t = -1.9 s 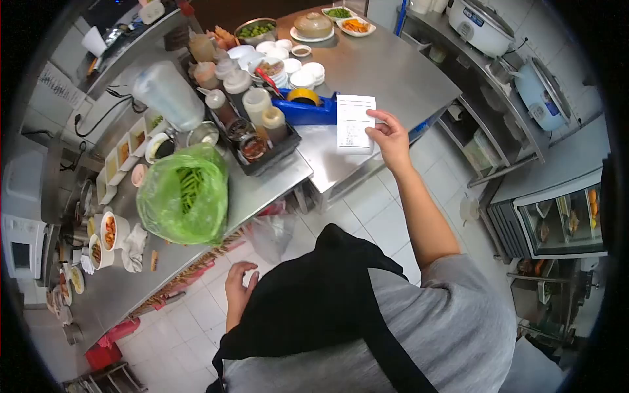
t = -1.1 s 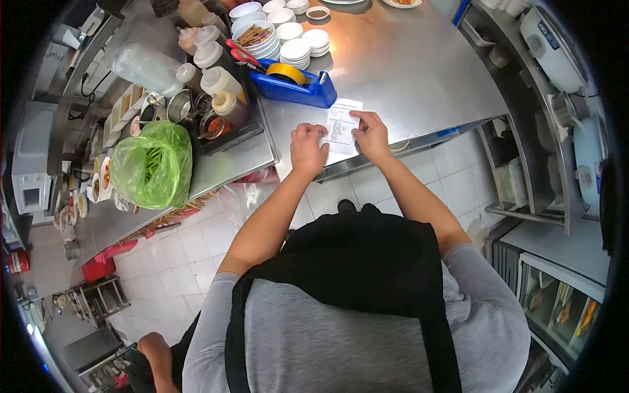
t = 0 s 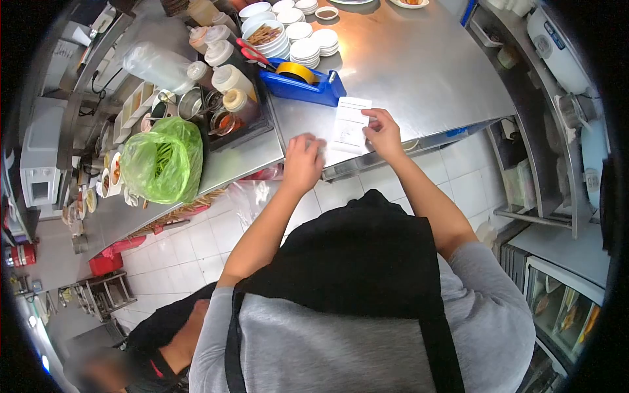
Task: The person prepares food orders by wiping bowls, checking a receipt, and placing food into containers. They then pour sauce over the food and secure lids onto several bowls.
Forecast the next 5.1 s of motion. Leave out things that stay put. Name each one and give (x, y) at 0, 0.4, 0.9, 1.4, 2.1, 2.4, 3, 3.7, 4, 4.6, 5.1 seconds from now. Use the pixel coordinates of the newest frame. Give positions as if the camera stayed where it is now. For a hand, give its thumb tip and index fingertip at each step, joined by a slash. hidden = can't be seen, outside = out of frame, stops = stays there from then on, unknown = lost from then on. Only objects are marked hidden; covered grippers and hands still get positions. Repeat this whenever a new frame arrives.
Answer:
white paper receipt: (351, 125) (299, 76) hidden hidden hidden hidden hidden hidden hidden hidden hidden
white wiping cloth: (132, 196) (132, 196) (132, 196) (132, 196) (132, 196) (132, 196) (132, 196) (132, 190) (117, 180) (108, 191) (106, 198)
paper bowl of orange glazed meat: (116, 170) (116, 170) (116, 170) (116, 170) (116, 170) (116, 170) (116, 170) (116, 170) (117, 172) (119, 198) (118, 194)
left hand: (321, 158)/(320, 148) (254, 238)/(254, 238) (246, 299)/(248, 301) unknown
right hand: (367, 130)/(364, 114) (325, 84)/(325, 55) unknown

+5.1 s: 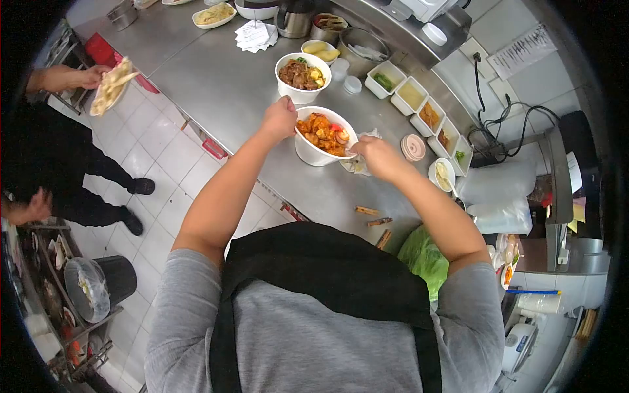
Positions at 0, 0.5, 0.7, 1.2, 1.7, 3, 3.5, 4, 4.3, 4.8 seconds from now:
paper bowl of orange glazed meat: (325, 136) (335, 119) stops
white square plate of fried strips: (113, 86) (113, 86) (113, 86) (206, 58) (220, 97) (192, 111) (196, 121) (210, 136) (226, 144) (358, 270)
left hand: (295, 113)/(293, 113) (257, 117)/(254, 122) (191, 100)/(187, 103) (205, 83)/(200, 76) (220, 131)/(213, 115) (195, 148)/(183, 134) (198, 153)/(187, 137) (206, 158)/(199, 138) (208, 173)/(208, 143) (305, 265)/(316, 230)
right hand: (366, 154)/(353, 150) (395, 157)/(394, 139) (424, 166)/(423, 135) (386, 199)/(383, 162) (264, 87)/(263, 71) (216, 89)/(218, 84) (274, 118)/(274, 112) (220, 119)/(218, 108) (277, 126)/(278, 114) (396, 245)/(397, 233)

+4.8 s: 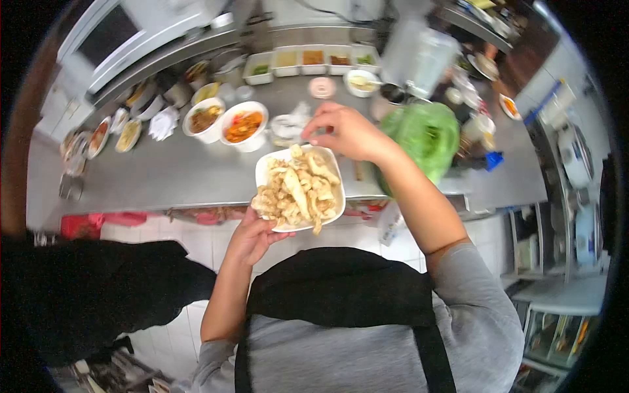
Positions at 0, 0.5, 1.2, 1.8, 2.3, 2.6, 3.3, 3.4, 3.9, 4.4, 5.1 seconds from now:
white wiping cloth: (289, 127) (289, 127) (289, 127) (289, 127) (289, 127) (289, 127) (285, 133) (285, 123) (294, 127) (304, 142) (251, 137)
white square plate of fried strips: (299, 188) (513, 211) (509, 128) (496, 103) stops
left hand: (275, 221)/(270, 194) (483, 226)/(478, 203) (507, 141)/(495, 128) (530, 183)/(525, 168) (393, 286)/(390, 275) (348, 345)/(339, 344) (281, 305)/(276, 299) (271, 270)/(265, 260) (293, 132)/(289, 121) (293, 145)/(292, 126) (207, 129)/(200, 108)
right hand: (317, 149)/(308, 141) (535, 228)/(539, 222) (485, 328)/(484, 331) (511, 275)/(514, 269) (489, 243)/(489, 241) (425, 243)/(421, 243) (283, 129)/(279, 126) (283, 117)/(282, 114) (294, 132)/(296, 120) unknown

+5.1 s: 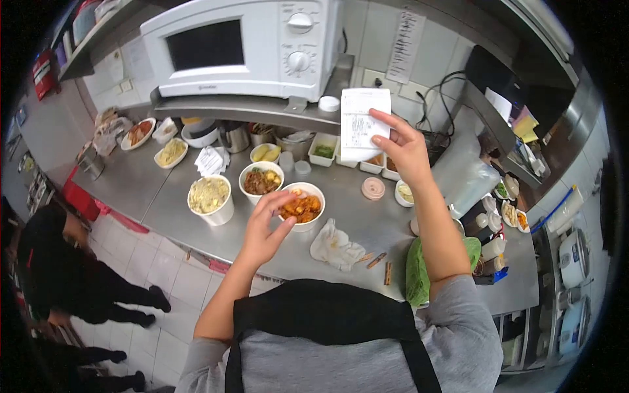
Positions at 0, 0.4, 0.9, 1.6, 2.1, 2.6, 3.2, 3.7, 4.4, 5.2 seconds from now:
white paper receipt: (364, 124) (221, 156) (202, 134) (200, 141) (198, 136) (211, 163) stops
white wiping cloth: (337, 247) (317, 242) (328, 241) (334, 246) (339, 250) (344, 248) (347, 246) (347, 246) (336, 240) (157, 166)
paper bowl of fried rice: (209, 196) (209, 196) (209, 196) (209, 196) (209, 196) (209, 196) (236, 218) (287, 217) stops
left hand: (294, 221)/(294, 197) (212, 164)/(209, 152) (196, 148)/(192, 127) (190, 148)/(192, 132) (195, 139)/(189, 127) (177, 163)/(184, 164) (208, 229)/(222, 220) (250, 207)/(260, 195) (224, 225)/(220, 215) (153, 182)/(146, 168)
right hand: (373, 143)/(369, 116) (322, 253)/(314, 230) (336, 247)/(328, 238) (334, 244)/(327, 237) (335, 246)/(327, 237) (335, 232)/(336, 221) (334, 202)/(335, 194) (318, 223)/(316, 216) (335, 243)/(333, 233) (266, 194)/(263, 177)

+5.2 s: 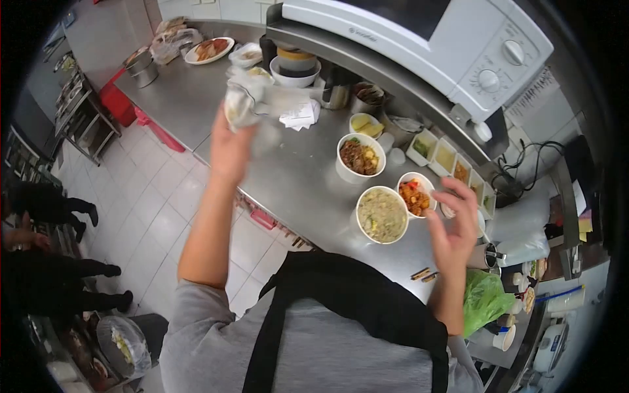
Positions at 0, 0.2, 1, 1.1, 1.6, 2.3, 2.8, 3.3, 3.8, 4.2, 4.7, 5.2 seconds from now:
white wiping cloth: (248, 96) (212, 140) (313, 178) (290, 221) (298, 187) stops
stack of clear plastic lids: hidden hidden hidden hidden hidden hidden (592, 201) (465, 291) (431, 257) (429, 259) (436, 251) (451, 245)
paper bowl of dumplings: (505, 337) (505, 337) (505, 337) (505, 337) (505, 337) (505, 337) (505, 337) (505, 337) (505, 337) (505, 337) (504, 339) (532, 346)
left hand: (258, 123)/(249, 98) (227, 133)/(211, 123) (307, 193)/(320, 186) (275, 224)/(286, 223) (297, 189)/(307, 174) (345, 238)/(339, 214) (431, 271)/(439, 219) (445, 285)/(450, 264) (420, 253)/(414, 237) (419, 257)/(404, 235) (420, 259)/(402, 241) (390, 244)/(390, 241)
right hand: (429, 212)/(436, 195) (441, 228)/(447, 217) (406, 253)/(411, 246) (413, 257)/(417, 250) (408, 275)/(411, 272) unknown

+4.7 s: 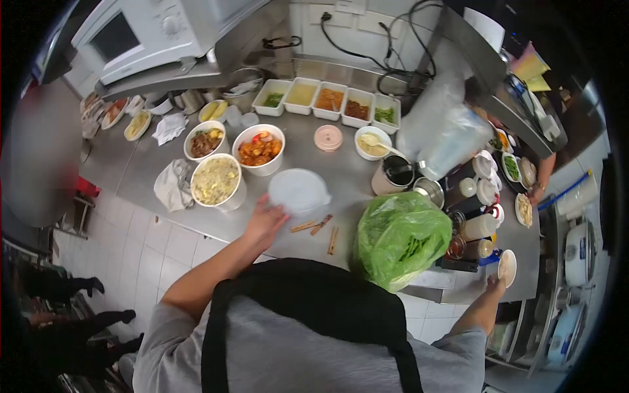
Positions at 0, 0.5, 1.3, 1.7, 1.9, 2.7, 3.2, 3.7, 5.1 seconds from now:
stack of clear plastic lids: (298, 193) (316, 179) (309, 174) (306, 187) (316, 175) (284, 209) (283, 219) (276, 225) (277, 231)
paper bowl of dumplings: (505, 268) (527, 280) (235, 193) stops
left hand: (280, 209)/(266, 197) (231, 204)/(237, 202) (185, 215)/(195, 201) (277, 200)/(286, 162) (299, 190)/(306, 146) (278, 201)/(283, 181) (279, 210)/(283, 186) (268, 209)/(274, 191) (282, 192)/(296, 184)
right hand: (504, 274)/(501, 273) (538, 307)/(534, 305) (290, 191)/(312, 165) (316, 197)/(342, 163) (322, 191)/(337, 163) (288, 186)/(291, 166) (290, 195)/(294, 178) (289, 194)/(293, 188) (283, 199)/(283, 187)

